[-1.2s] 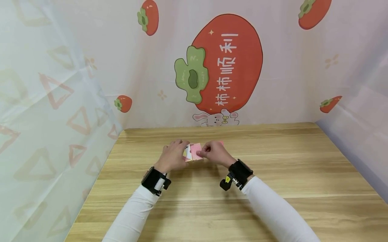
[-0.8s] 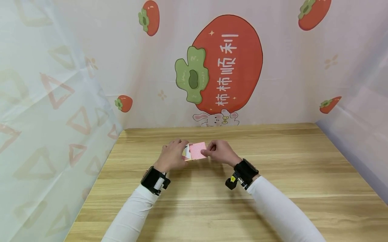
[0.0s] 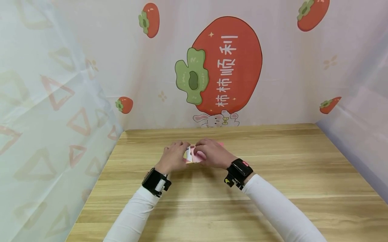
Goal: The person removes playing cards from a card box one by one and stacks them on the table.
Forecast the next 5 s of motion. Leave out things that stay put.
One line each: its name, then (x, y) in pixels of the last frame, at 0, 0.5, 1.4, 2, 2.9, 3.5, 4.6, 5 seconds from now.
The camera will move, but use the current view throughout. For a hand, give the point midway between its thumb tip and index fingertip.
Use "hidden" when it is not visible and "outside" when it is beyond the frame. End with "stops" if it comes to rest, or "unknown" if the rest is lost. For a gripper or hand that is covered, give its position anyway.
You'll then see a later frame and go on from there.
pink-backed playing card: (198, 155) (196, 154) (206, 141) (209, 142) (207, 146) (206, 145) (216, 146) (216, 146)
right hand: (194, 160) (196, 160) (207, 147) (210, 149) (211, 151) (211, 152) (192, 152) (192, 157)

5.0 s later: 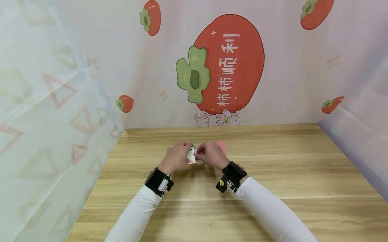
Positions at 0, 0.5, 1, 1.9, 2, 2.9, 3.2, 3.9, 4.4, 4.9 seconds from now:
pink-backed playing card: (196, 154) (198, 154) (199, 155) (198, 156) (198, 155) (206, 144) (213, 139) (215, 145) stops
right hand: (193, 157) (198, 156) (196, 154) (194, 160) (195, 160) (207, 151) (212, 147) (213, 150) (212, 153) (212, 154)

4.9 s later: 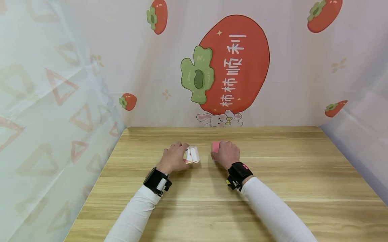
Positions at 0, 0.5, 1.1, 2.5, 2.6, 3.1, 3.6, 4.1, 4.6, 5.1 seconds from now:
pink-backed playing card: (216, 147) (215, 147) (216, 147) (225, 149) stops
pink-backed playing card: hidden hidden hidden hidden (198, 153) (199, 153) (201, 154) (200, 155) (200, 156) (206, 151)
right hand: (214, 154) (214, 155) (214, 155) (195, 157) (195, 157) (199, 157) (204, 152) (197, 160) (201, 161) (206, 156)

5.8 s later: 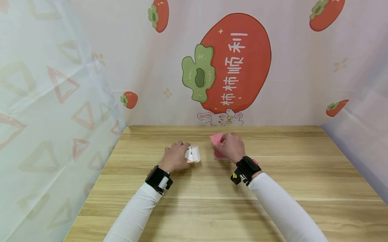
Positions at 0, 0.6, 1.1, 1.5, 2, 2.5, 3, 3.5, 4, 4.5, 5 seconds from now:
pink-backed playing card: (217, 141) (216, 144) (216, 145) (216, 144) (216, 145) (217, 145) (220, 146) (225, 147) stops
right hand: (214, 146) (215, 150) (215, 151) (215, 151) (215, 151) (215, 151) (205, 148) (195, 155) (197, 157) (205, 154) (201, 154)

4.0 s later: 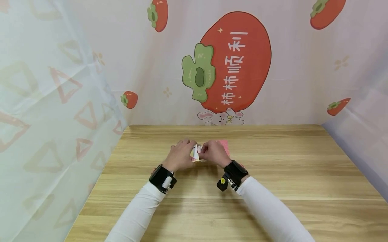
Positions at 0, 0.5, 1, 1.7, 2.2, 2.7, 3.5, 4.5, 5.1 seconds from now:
pink-backed playing card: (199, 151) (202, 151) (202, 152) (202, 154) (208, 146) (215, 141) (217, 145) stops
right hand: (197, 157) (205, 154) (201, 153) (202, 160) (208, 153) (213, 147) (216, 149) stops

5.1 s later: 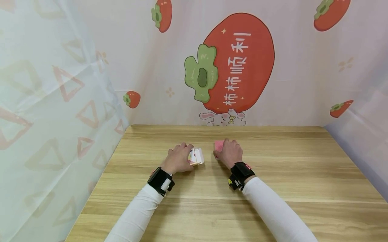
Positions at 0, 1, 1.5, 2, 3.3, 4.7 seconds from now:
pink-backed playing card: (219, 146) (230, 149) stops
pink-backed playing card: hidden hidden (202, 151) (204, 153) (207, 155) (221, 141)
right hand: (218, 149) (198, 152) (199, 156) (205, 156) (201, 159) (219, 147)

